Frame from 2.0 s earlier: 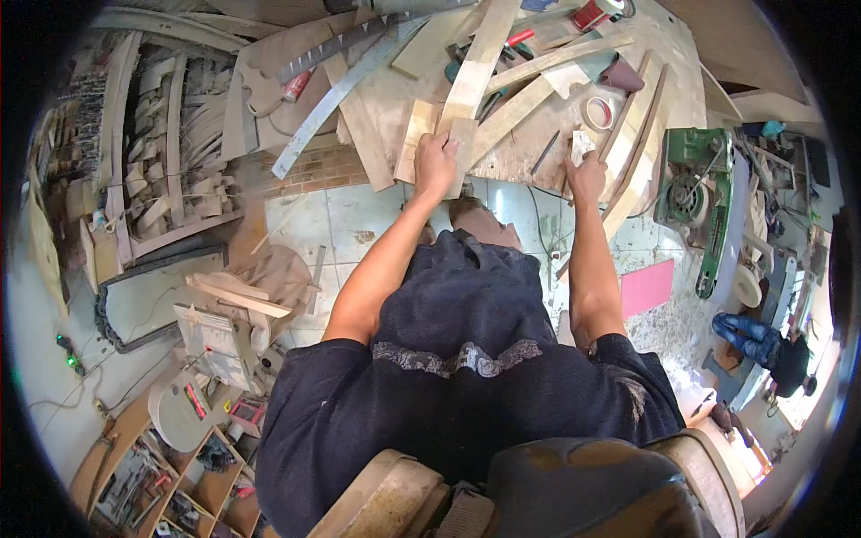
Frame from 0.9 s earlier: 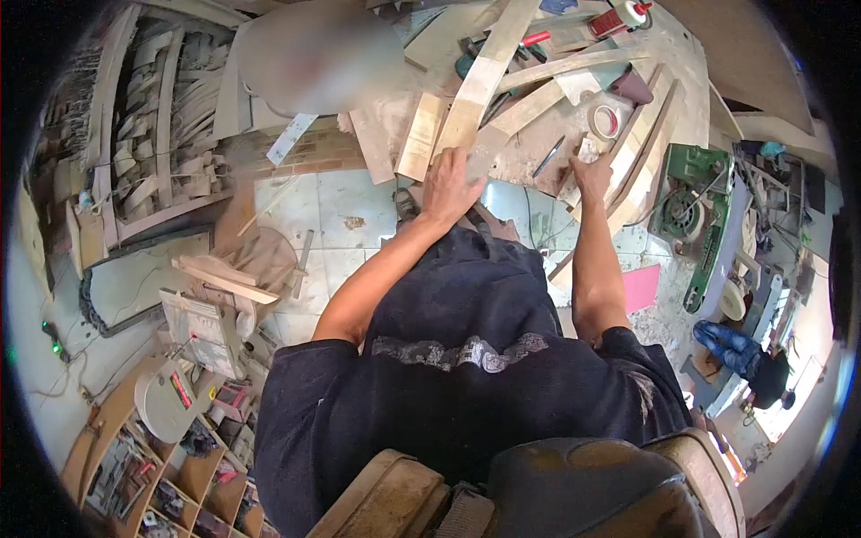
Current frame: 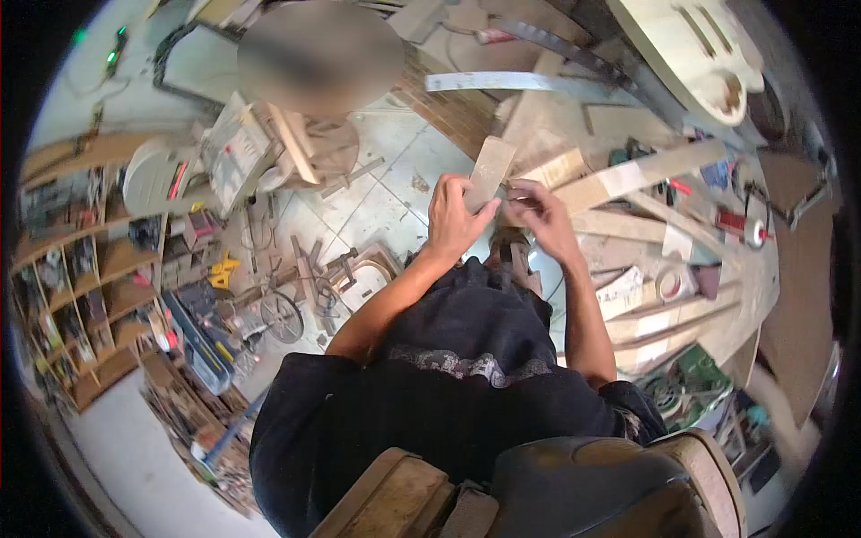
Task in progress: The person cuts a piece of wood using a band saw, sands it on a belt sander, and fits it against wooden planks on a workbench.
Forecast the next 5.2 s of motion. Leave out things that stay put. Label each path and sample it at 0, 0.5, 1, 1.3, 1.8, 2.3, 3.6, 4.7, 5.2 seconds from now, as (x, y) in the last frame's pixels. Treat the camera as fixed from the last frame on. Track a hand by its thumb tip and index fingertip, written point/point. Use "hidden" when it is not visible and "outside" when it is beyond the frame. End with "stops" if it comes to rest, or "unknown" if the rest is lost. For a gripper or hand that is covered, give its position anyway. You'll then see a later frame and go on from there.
rectangular wooden block: (488, 172) (312, 202) (256, 210) (248, 189) (240, 173) (237, 167) stops
left hand: (494, 202)/(468, 187) (316, 219)/(291, 210) (252, 213)/(255, 210) (243, 193)/(247, 190) (232, 199)/(232, 195) (209, 206)/(201, 208) (213, 202)/(201, 206) (231, 179)/(228, 175) (234, 178)/(230, 174)
right hand: (518, 209)/(516, 187) (336, 230)/(323, 196) (270, 222)/(267, 203) (247, 193)/(251, 180) (247, 178)/(248, 167) (244, 174)/(244, 162) (243, 173)/(244, 162) stops

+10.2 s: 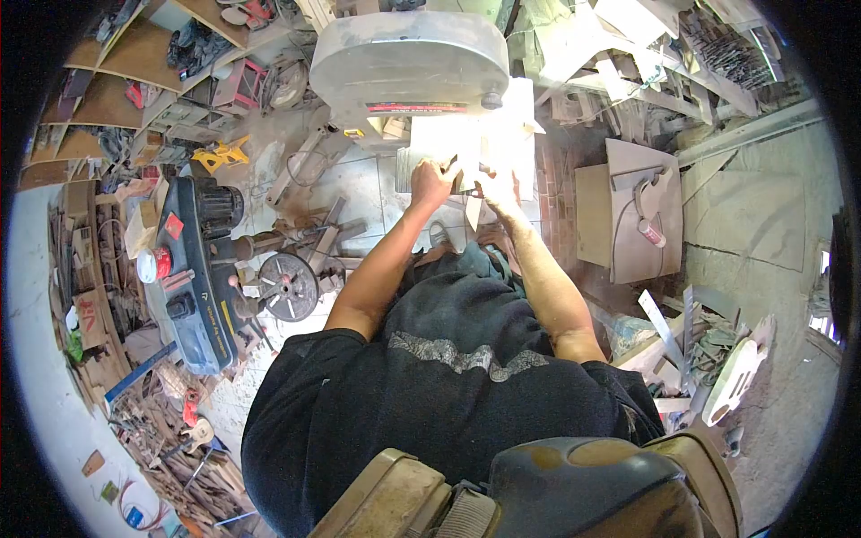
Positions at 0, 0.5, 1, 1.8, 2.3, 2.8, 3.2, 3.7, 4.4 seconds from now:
left hand: (462, 164)/(449, 167) (462, 168)/(450, 166) (464, 190)/(455, 165) (467, 189)/(456, 161) (466, 186)/(459, 164) stops

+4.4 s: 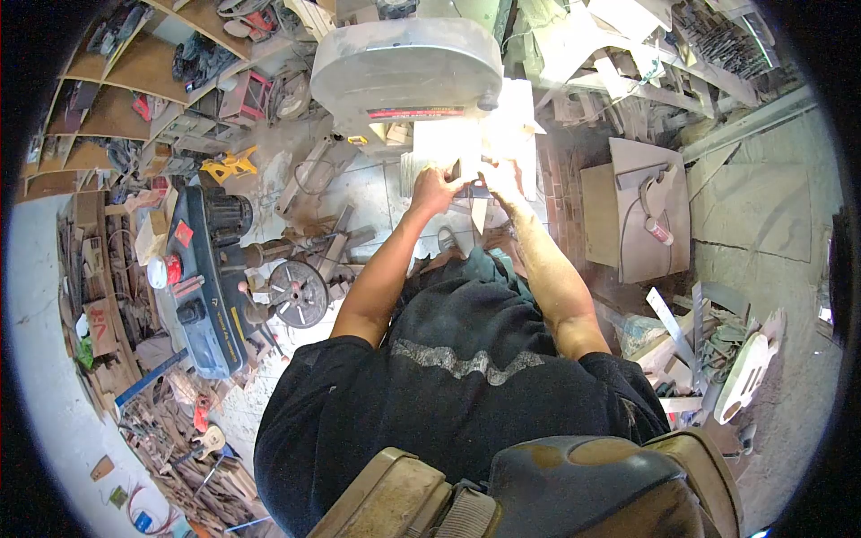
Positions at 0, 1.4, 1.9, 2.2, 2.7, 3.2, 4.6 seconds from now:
rectangular wooden block: (470, 147) (474, 170) (470, 147) (473, 143) (475, 139) stops
left hand: (470, 183)/(456, 178) (467, 214)/(467, 201) (449, 165)/(440, 152) (451, 156)/(441, 144) (456, 150)/(444, 142) (453, 147)/(442, 140) (452, 142)/(441, 139)
right hand: (476, 166)/(481, 160) (477, 204)/(490, 181) (504, 167)/(500, 148) (508, 161)/(504, 142) (512, 157)/(513, 142) (513, 155)/(513, 143) (513, 149)/(509, 135)

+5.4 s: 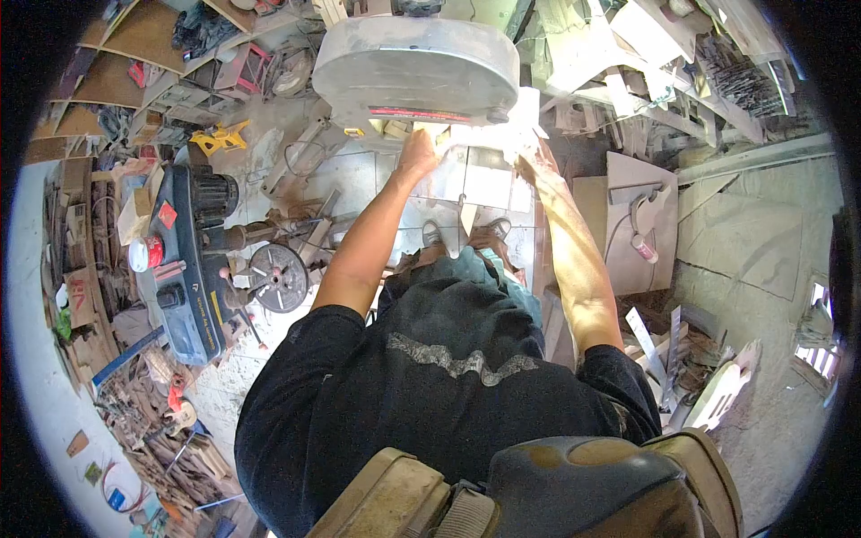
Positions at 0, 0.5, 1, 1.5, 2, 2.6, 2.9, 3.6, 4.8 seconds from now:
left hand: (455, 140)/(445, 132) (453, 137)/(444, 132) (454, 135)/(444, 131) (455, 133)/(446, 127) (455, 133)/(447, 132) (458, 133)/(451, 127) (458, 131)/(453, 122) (456, 131)/(458, 120) (453, 132)/(453, 115)

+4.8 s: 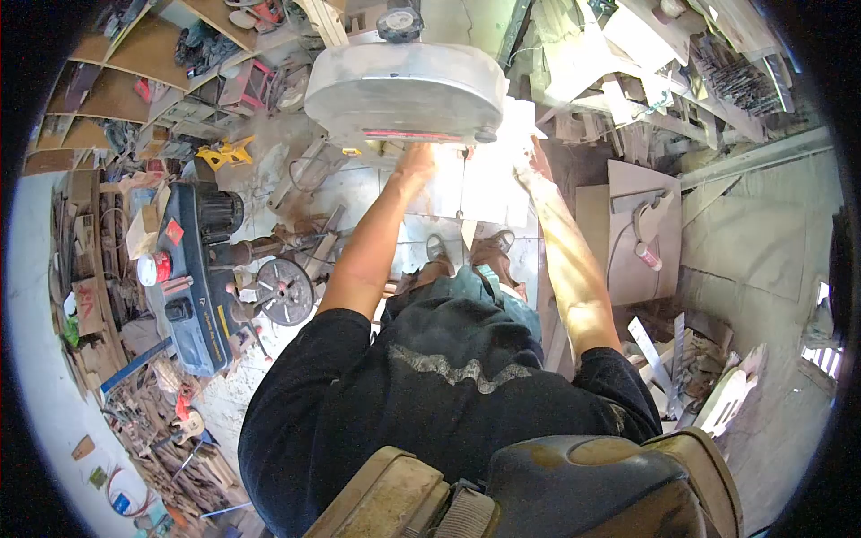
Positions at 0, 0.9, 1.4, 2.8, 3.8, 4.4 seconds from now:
rectangular wooden block: (464, 145) (442, 170) (425, 156) (566, 257) hidden hidden
small cut wood piece: hidden (496, 200) (475, 211) (600, 360) (560, 494) (530, 508)
left hand: (449, 149)/(449, 132) (440, 179)/(443, 164) (444, 160)/(438, 149) (359, 170)/(353, 165) (565, 490)/(565, 484) (536, 497)/(537, 491)
right hand: (508, 161)/(509, 149) (485, 212)/(488, 200) (466, 211)/(471, 205) (608, 374)/(608, 347) (559, 501)/(564, 495) (528, 512)/(534, 505)

